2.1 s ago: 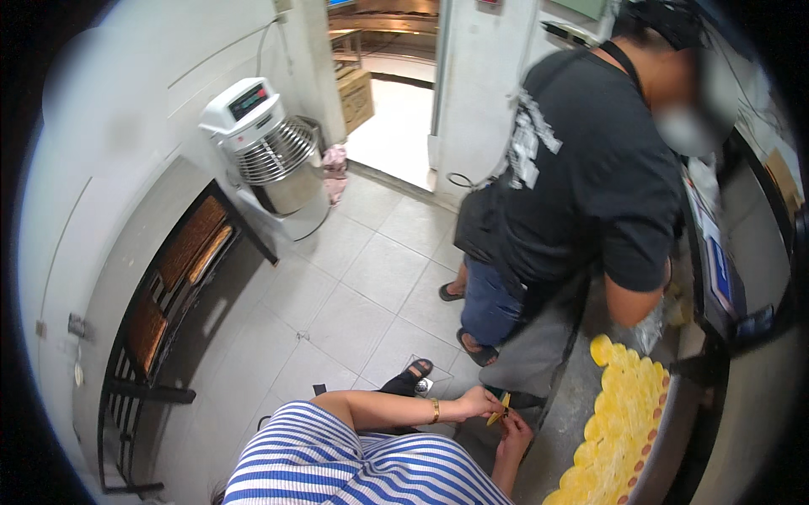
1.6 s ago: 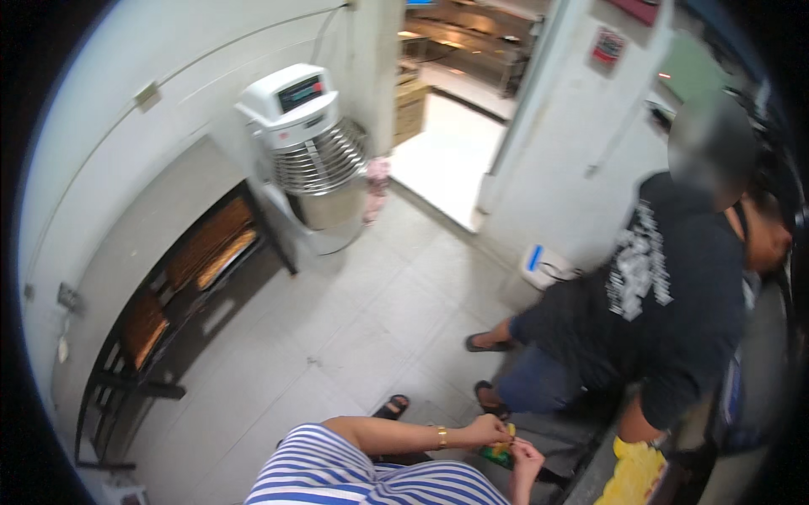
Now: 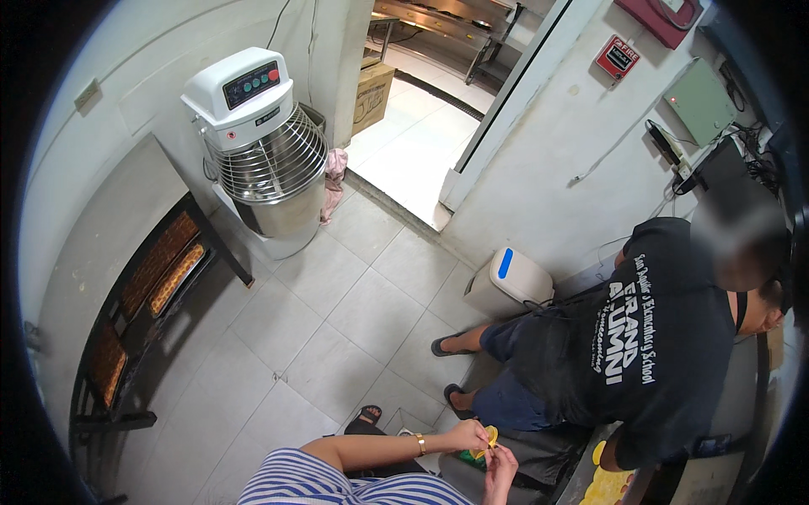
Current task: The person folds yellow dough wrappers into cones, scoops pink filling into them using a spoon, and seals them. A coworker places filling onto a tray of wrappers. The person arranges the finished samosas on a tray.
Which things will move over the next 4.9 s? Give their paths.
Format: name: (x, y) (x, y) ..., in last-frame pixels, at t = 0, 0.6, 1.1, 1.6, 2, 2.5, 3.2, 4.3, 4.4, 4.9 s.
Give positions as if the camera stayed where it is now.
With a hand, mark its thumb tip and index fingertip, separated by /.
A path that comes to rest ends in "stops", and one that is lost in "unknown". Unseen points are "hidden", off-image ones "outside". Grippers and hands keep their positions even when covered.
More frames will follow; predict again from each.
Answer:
thin stack of yellow wrappers: (488, 441) (484, 443) (478, 453) (486, 460) (488, 466) (488, 480) (517, 480) (560, 489) (561, 486) (547, 484)
round yellow dough wrapper: hidden hidden hidden hidden (485, 492) outside (589, 459) (594, 465) stops
round yellow dough wrapper: hidden hidden hidden hidden hidden hidden hidden (566, 493) (572, 491) (579, 478)
left hand: (484, 449)/(484, 444) (483, 451)/(482, 446) (476, 456)/(474, 453) (486, 454)/(487, 454) (483, 460)/(483, 465) (489, 471)/(488, 475) (517, 476)/(516, 474) (557, 484)/(559, 484) (557, 481)/(558, 481) (547, 481)/(549, 480)
right hand: (496, 448)/(497, 445) (492, 451)/(492, 446) (484, 460)/(484, 454) (495, 468)/(493, 463) outside/(486, 501) outside (580, 468)/(588, 464) (565, 499)/(566, 494) (575, 500)/(575, 494) (564, 486)/(573, 484)

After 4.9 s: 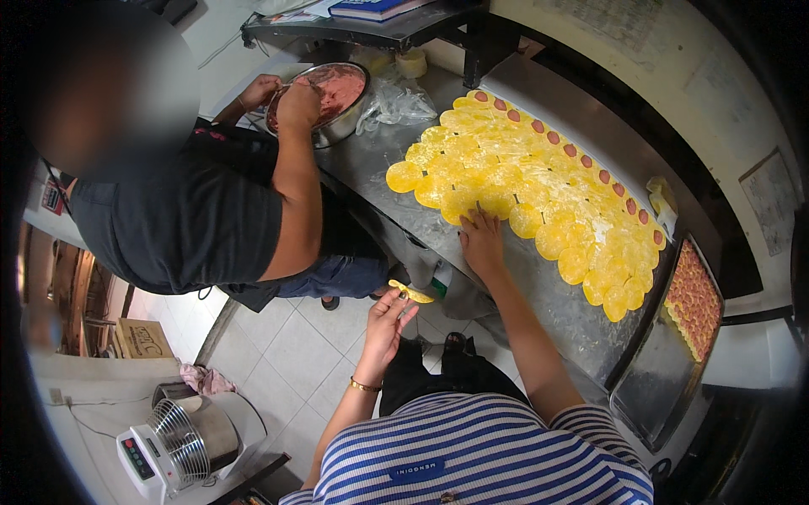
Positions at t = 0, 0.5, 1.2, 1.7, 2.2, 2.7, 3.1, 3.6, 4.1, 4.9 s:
thin stack of yellow wrappers: (412, 293) (433, 282) (471, 295) (466, 289) (433, 291) (479, 260) (520, 243) (519, 253) stops
round yellow dough wrapper: hidden hidden hidden (485, 261) (490, 232) stops
left hand: (401, 297)/(406, 290) (422, 287)/(426, 281) (464, 298)/(470, 296) (446, 305)/(452, 295) (414, 295)/(426, 285) (440, 268)/(450, 265) (437, 279)/(443, 278) (454, 277)/(461, 276) (459, 295)/(461, 290) (462, 297)/(466, 297)
right hand: (462, 234)/(466, 217) (448, 269)/(447, 255) (476, 298)/(475, 293) (505, 257)/(498, 251) (499, 247)/(502, 235) (495, 254)/(494, 245) (518, 265)/(525, 252) (514, 275)/(516, 265) (674, 217)/(674, 212) (668, 209)/(669, 206)

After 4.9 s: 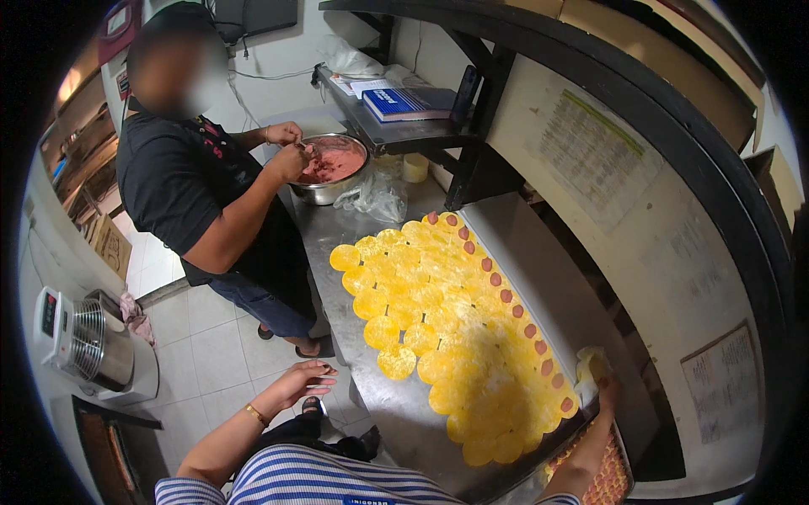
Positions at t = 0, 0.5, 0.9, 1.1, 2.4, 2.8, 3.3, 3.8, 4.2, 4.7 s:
thin stack of yellow wrappers: hidden (605, 360) (406, 401) (387, 408) (330, 360) (333, 366) (354, 377) (361, 382) (370, 388) (349, 370)
left hand: (325, 367)/(332, 370) (367, 380)/(377, 380) (389, 402)/(404, 391) (376, 410)/(389, 405) (317, 350)/(325, 349) (324, 357)/(334, 357) (348, 375)/(355, 372) (352, 381)/(361, 378) (360, 385)/(368, 380) (339, 362)/(348, 358)
right hand: (603, 381)/(606, 378) (613, 366)/(614, 365) (421, 409)/(420, 407) (385, 417)/(383, 411) (443, 408)/(453, 406) (405, 408)/(417, 396) (351, 384)/(361, 374) (361, 391)/(369, 381) (379, 399)/(385, 392) (430, 437)/(435, 429)

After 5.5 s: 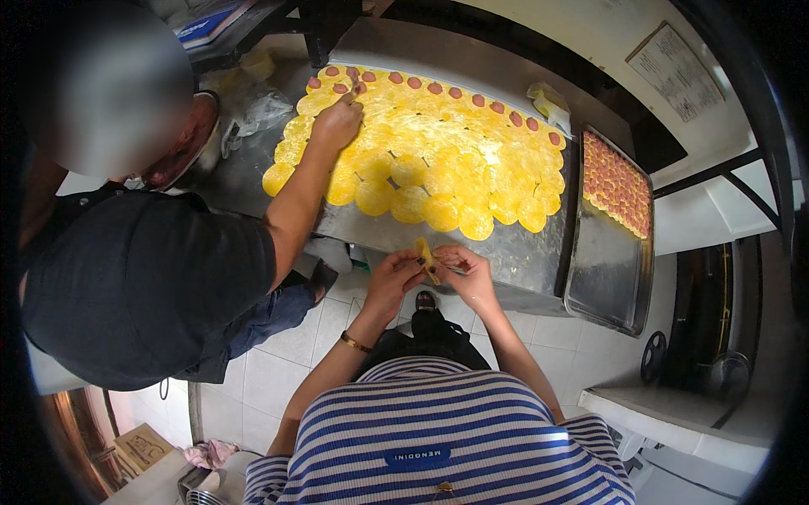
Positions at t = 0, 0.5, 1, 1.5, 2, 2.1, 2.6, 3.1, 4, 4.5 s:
thin stack of yellow wrappers: (427, 261) (426, 258) (432, 258) (444, 255) (462, 256) (461, 252) (450, 247) (449, 255) (552, 100) hidden
round yellow dough wrapper: hidden hidden hidden hidden hidden (496, 255) (528, 244) stops
left hand: (416, 263)/(416, 254) (412, 256)/(417, 247) (419, 256)/(425, 248) (437, 257)/(444, 251) (447, 258)/(454, 254) (441, 251)/(453, 247) (429, 239)/(445, 233) (431, 250)/(441, 240) (352, 286)/(358, 276) (343, 296)/(348, 288)
right hand: (438, 267)/(438, 253) (524, 232)/(521, 225) (503, 251)/(506, 242) (460, 266)/(461, 255) (488, 261)/(485, 249) (514, 257)/(506, 242) (532, 263)/(540, 248) (501, 249)/(501, 239) (556, 104)/(561, 94) (509, 84)/(505, 76)

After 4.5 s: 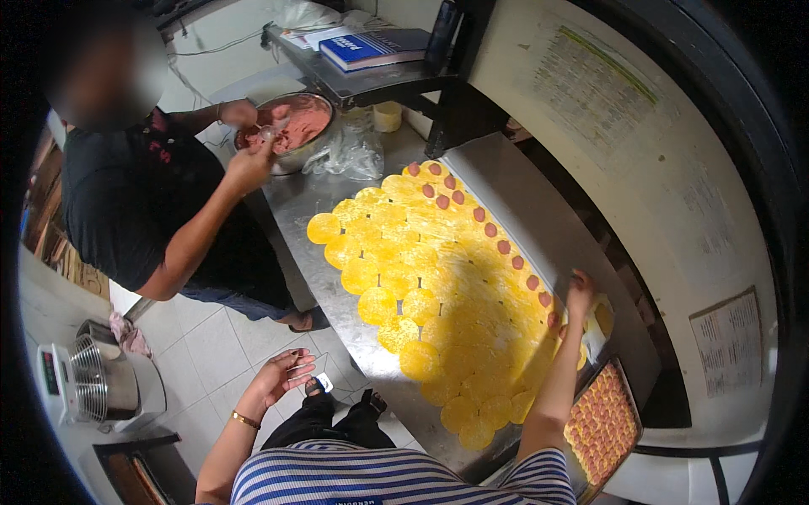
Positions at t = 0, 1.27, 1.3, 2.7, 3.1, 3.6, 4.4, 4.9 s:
left hand: (294, 355)/(305, 352) (221, 393)/(229, 392) (222, 393)/(229, 391) (247, 377)/(254, 377) (241, 379)/(248, 380) (242, 384)/(249, 383) (257, 378)/(262, 375) (251, 378)/(256, 377)
right hand: (574, 280)/(577, 270) (619, 315)/(626, 314) (615, 313)/(623, 312) (593, 309)/(599, 305) (601, 312)/(609, 316) (565, 294)/(572, 288) (433, 356)/(442, 342) (437, 358)/(446, 345)

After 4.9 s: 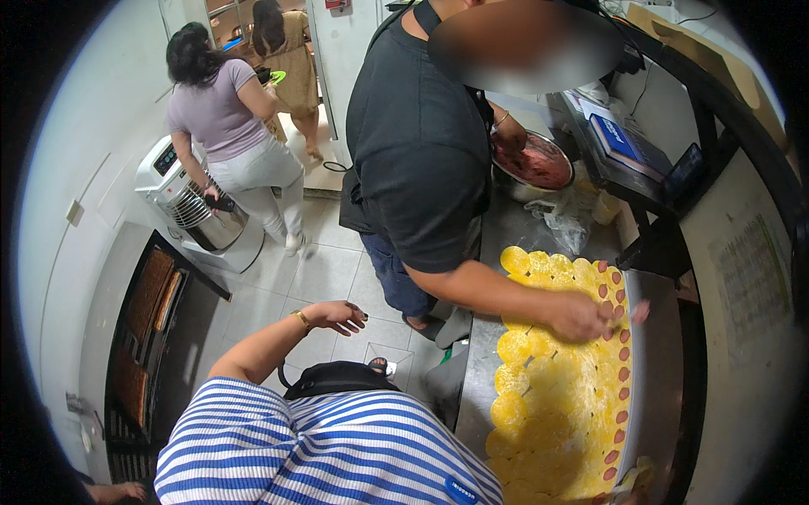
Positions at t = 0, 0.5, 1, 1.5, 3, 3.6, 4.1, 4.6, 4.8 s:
yellow wrapper with pink filling: (600, 266) (600, 266) (600, 266) (599, 274) (576, 401) (461, 471) stops
left hand: (364, 317)/(366, 320) (360, 321)/(363, 321) (454, 319)/(458, 321) (607, 260)/(604, 261) (592, 380)/(592, 392) (463, 457)/(475, 459) (454, 458)/(462, 459) (448, 459)/(456, 457) (450, 460)/(465, 457)
right hand: (518, 419)/(529, 417) (527, 427)/(537, 424) (637, 486)/(637, 495) (559, 492)/(572, 484) (530, 467)/(532, 459) (453, 487)/(462, 484) (449, 481)/(461, 481) (450, 480)/(462, 483) (443, 483)/(454, 487)

